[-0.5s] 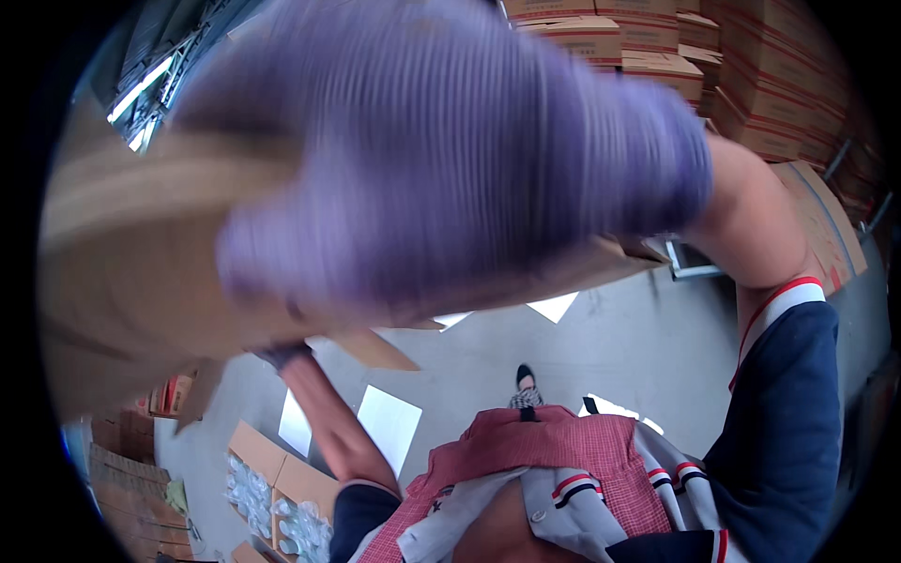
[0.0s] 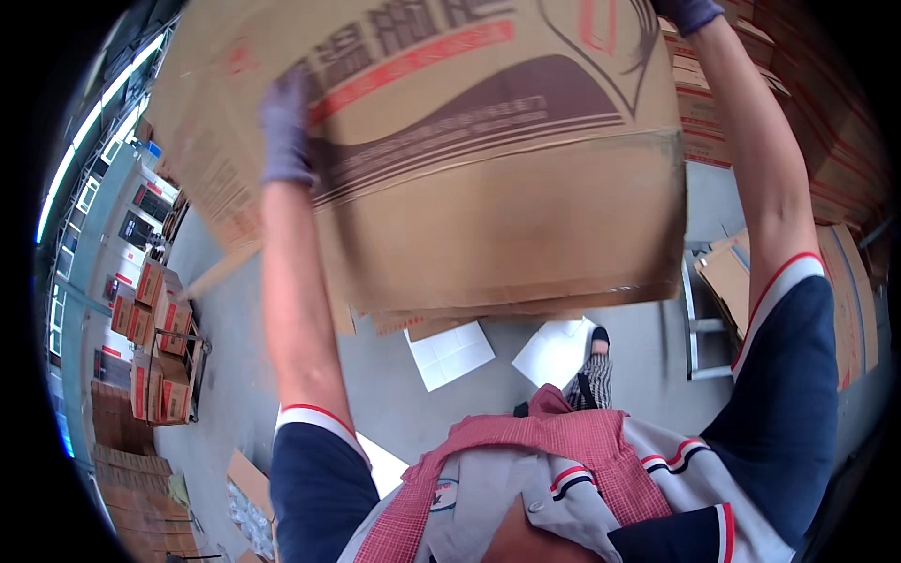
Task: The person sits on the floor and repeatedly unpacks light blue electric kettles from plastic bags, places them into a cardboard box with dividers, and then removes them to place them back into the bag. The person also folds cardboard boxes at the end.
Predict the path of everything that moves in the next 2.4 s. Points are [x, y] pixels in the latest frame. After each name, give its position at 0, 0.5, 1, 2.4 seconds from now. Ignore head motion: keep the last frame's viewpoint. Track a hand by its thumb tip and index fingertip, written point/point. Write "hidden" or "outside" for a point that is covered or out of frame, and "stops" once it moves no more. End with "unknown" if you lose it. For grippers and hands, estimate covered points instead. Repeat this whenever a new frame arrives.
flattened printed cardboard box: [436, 134] [501, 181] [492, 161] hidden
left hand: [300, 82]/[296, 89] [489, 200]/[459, 191] [541, 201]/[509, 187] [412, 489]/[430, 502]
right hand: outside [603, 106]/[604, 112] [457, 185]/[437, 176] [480, 343]/[487, 325]

